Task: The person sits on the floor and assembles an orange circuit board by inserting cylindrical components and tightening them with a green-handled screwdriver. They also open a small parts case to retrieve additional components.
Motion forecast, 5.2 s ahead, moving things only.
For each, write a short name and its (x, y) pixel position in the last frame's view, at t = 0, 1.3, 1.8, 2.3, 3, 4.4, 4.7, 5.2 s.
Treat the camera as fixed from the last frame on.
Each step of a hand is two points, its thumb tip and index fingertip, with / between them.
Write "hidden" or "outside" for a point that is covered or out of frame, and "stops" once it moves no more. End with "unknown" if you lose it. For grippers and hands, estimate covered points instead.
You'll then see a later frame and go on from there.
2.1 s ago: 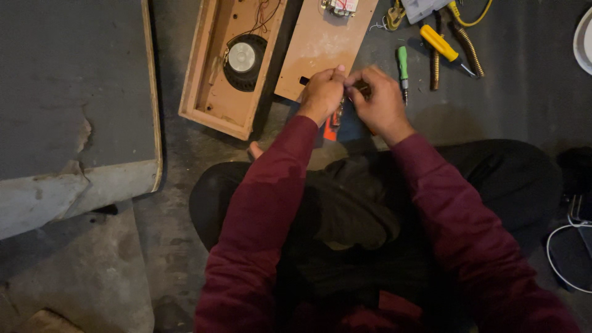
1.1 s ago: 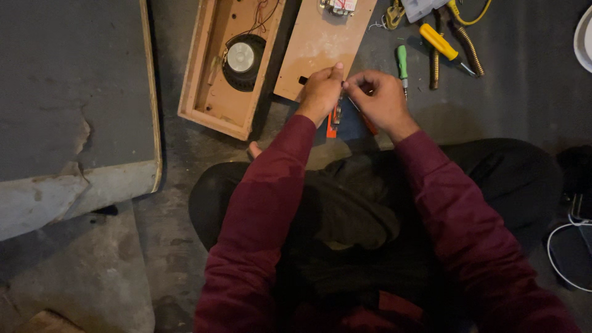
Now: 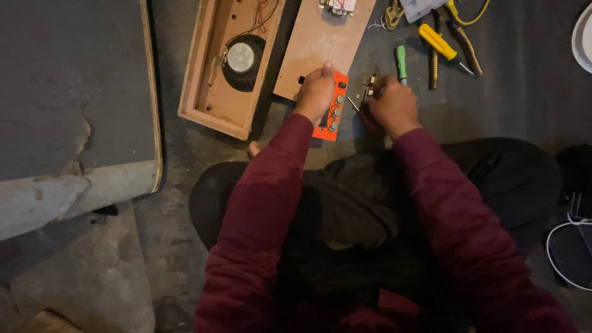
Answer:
orange control panel with knobs: (331, 106) (333, 87) (332, 85) (330, 86) (331, 88) (334, 89) (338, 92) (337, 108)
small green circuit board: (370, 90) (350, 75) (344, 77) (339, 81) (337, 83) (336, 85) (334, 87) (333, 104)
left hand: (330, 62)/(342, 77) (319, 52)/(335, 44) (318, 49)/(335, 43) (316, 48)/(332, 43) (313, 41)/(336, 40) (317, 44)/(343, 43) (323, 49)/(347, 52) (341, 58)/(354, 77)
right hand: (369, 98)/(379, 89) (359, 78)/(354, 78) (346, 88)/(346, 74) (346, 89)/(340, 75) (345, 91)/(340, 66) (341, 91)/(341, 65) (334, 92)/(338, 65) (341, 112)/(338, 102)

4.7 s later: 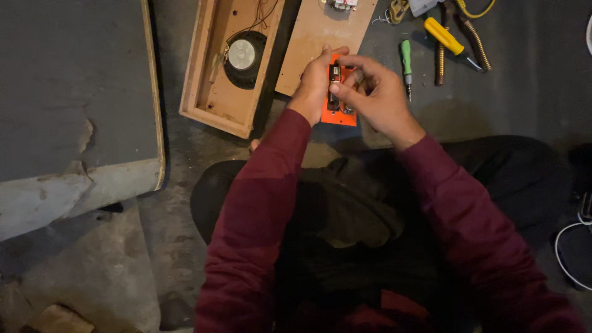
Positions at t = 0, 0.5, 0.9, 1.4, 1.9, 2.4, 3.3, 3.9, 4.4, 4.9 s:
orange control panel with knobs: (340, 90) (338, 106) (340, 111) (339, 120) (337, 118) (346, 91) (347, 81) (344, 87) stops
small green circuit board: (335, 85) (333, 102) (333, 106) (330, 118) (329, 118) (338, 90) (344, 82) (350, 86) (347, 91) (348, 92)
left hand: (324, 47)/(349, 49) (343, 56)/(356, 74) (347, 63)/(356, 83) (349, 84)/(357, 96) (349, 80)/(360, 92) (342, 41)/(363, 61) (337, 38)/(361, 26) (335, 42)/(353, 34) (338, 45)/(356, 34) (338, 46)/(359, 33)
right hand: (335, 90)/(338, 63) (341, 110)/(338, 100) (343, 104)/(341, 96) (341, 116)/(337, 108) (340, 119)/(332, 107) (355, 82)/(371, 41) (349, 78)/(363, 55) (363, 75)/(365, 60) (357, 75)/(356, 65) (357, 77)/(355, 66)

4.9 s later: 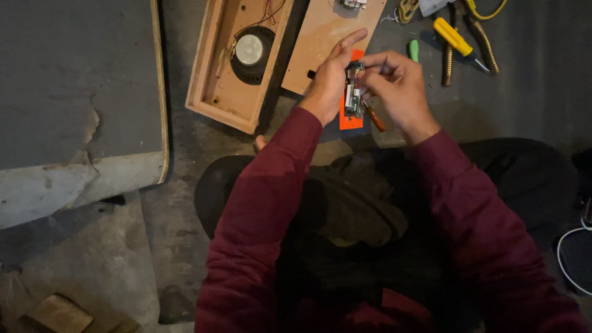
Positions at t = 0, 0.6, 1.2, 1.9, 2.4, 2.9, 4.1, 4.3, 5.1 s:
orange control panel with knobs: (352, 90) (353, 89) (353, 84) (350, 80) (352, 80) (353, 78) (358, 79) (356, 80) (353, 75)
small green circuit board: (354, 90) (355, 90) (357, 84) (362, 80) (362, 81) (363, 79) (364, 81) (362, 84) (351, 77)
left hand: (345, 43)/(366, 30) (343, 42)/(368, 39) (341, 34)/(366, 32) (338, 31)/(361, 26) (342, 31)/(367, 27) (347, 30)/(370, 21) (351, 33)/(374, 24) (351, 35)/(375, 27) (332, 28)/(357, 20)
right hand: (363, 75)/(361, 64) (365, 74)/(361, 65) (361, 65)/(363, 56) (366, 60)/(365, 54) (367, 60)/(367, 53) (371, 59)/(371, 53) (370, 59)/(370, 52) (367, 63)/(367, 57) (358, 65)/(363, 50)

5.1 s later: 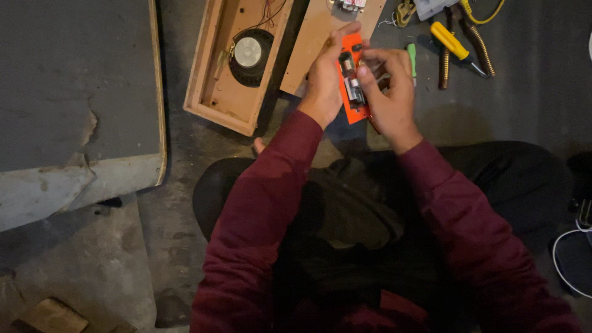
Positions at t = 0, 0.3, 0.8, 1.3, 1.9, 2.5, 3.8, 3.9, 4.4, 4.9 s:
orange control panel with knobs: (353, 79) (348, 69) (360, 55) (360, 54) (362, 48) (366, 41) (376, 52) stops
small green circuit board: (352, 80) (344, 74) (353, 57) (353, 54) (354, 47) (358, 43) (370, 52) (374, 49) (377, 52) (375, 56)
left hand: (333, 32)/(358, 24) (319, 26)/(343, 16) (364, 52)/(357, 39) (358, 48)/(353, 33) (352, 45)/(356, 27) (357, 45)/(363, 29) (364, 70)/(363, 38) (365, 73)/(363, 37) (364, 73)/(363, 41) (359, 74)/(363, 43)
right hand: (359, 69)/(364, 54) (357, 75)/(355, 54) (361, 74)/(374, 47) (359, 77)/(372, 49) (361, 72)/(375, 46) (381, 55)/(382, 44) (386, 57)/(379, 51) (389, 54)/(381, 50) (387, 61)/(404, 42) (387, 59)/(418, 33)

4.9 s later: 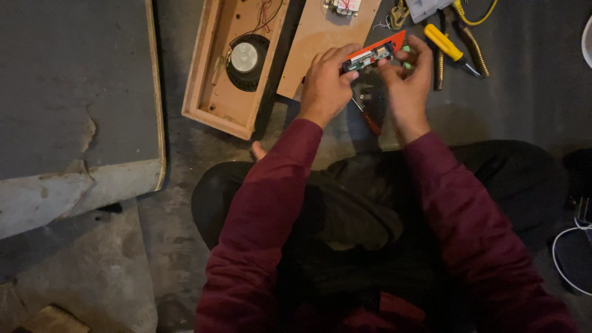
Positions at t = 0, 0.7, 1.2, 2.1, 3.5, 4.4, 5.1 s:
orange control panel with knobs: (373, 53) (370, 58) (354, 63) (344, 79) (352, 66) stops
small green circuit board: (369, 59) (362, 66) (353, 67) (341, 76) (351, 69) stops
left hand: (354, 76)/(357, 47) (353, 82)/(359, 51) (347, 86)/(344, 63) (347, 85)/(336, 68) (354, 78)/(347, 55) stops
right hand: (381, 61)/(411, 35) (382, 61)/(399, 43) (390, 87)/(395, 82) (364, 98)/(366, 95) (370, 68)/(371, 62) stops

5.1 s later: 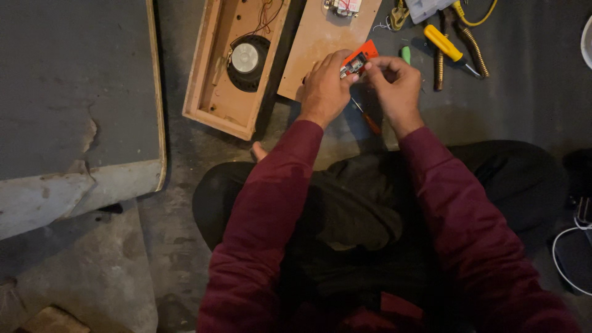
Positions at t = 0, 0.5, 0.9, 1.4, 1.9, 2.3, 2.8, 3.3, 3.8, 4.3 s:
orange control panel with knobs: (354, 63) (354, 64) (344, 73) (344, 78) (343, 88) (354, 96) stops
small green circuit board: (352, 66) (352, 67) (339, 65) (340, 70) (341, 77) (351, 84) stops
green-handled screwdriver: (406, 56) (406, 56) (406, 56) (406, 56) (406, 56) (408, 63) (405, 59) (399, 46) stops
left hand: (355, 77)/(349, 50) (357, 77)/(348, 57) (348, 68)/(340, 53) (345, 74)/(337, 60) (344, 79)/(336, 67) (354, 88)/(350, 77) stops
right hand: (370, 65)/(370, 64) (369, 65)/(368, 64) (378, 69)/(381, 65) (358, 112)/(364, 103) (376, 90)/(378, 81) (399, 82)/(404, 79) (399, 71)/(404, 75) (376, 64)/(387, 44) stops

